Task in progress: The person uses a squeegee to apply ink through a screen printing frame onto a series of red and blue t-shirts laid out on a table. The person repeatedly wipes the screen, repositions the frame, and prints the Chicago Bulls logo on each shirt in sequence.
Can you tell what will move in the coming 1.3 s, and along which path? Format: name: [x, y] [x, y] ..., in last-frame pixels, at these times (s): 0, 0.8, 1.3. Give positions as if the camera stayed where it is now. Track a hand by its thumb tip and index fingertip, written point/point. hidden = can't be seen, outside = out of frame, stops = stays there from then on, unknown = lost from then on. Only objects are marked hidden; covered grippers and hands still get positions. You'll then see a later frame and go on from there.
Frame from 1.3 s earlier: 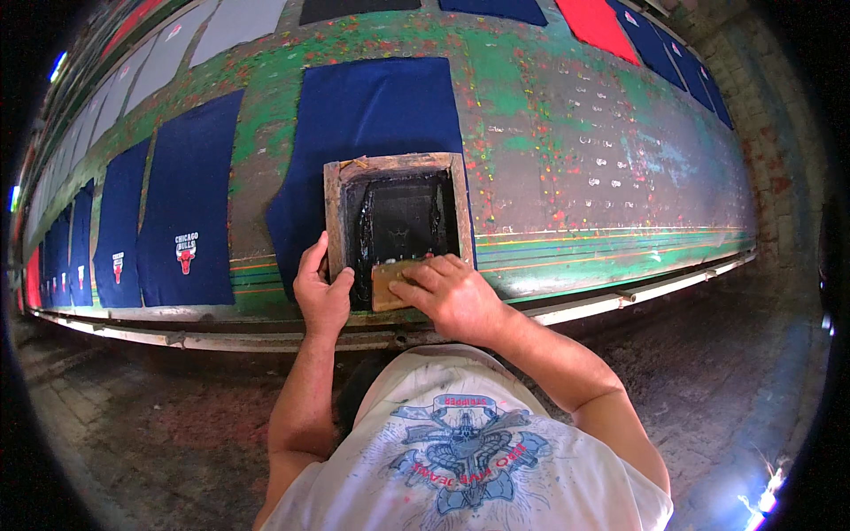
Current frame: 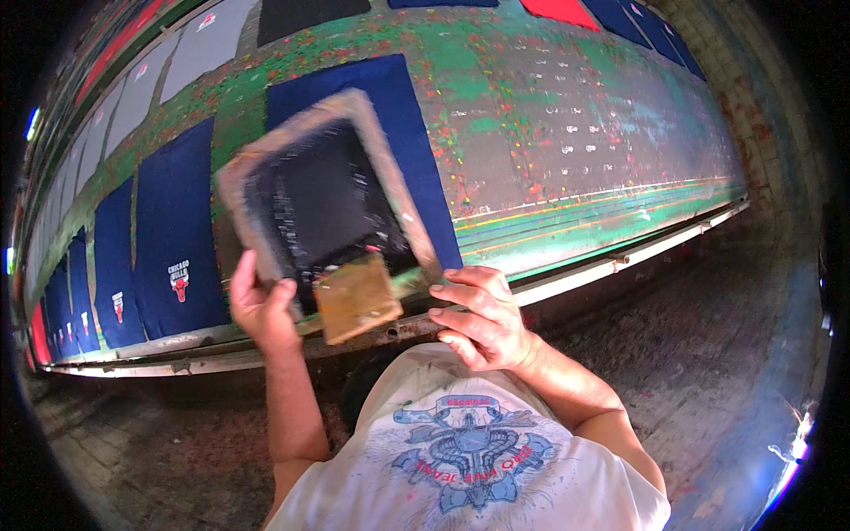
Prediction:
wooden screen printing frame: [328, 212] [401, 214] [598, 201]
small wooden squeegee: [356, 299] [434, 326] [610, 278]
left hand: [285, 284]/[249, 251] [344, 308]/[289, 265] [569, 247]/[517, 198]
right hand: [440, 337]/[437, 315] [549, 274]/[524, 230] [652, 240]/[625, 212]

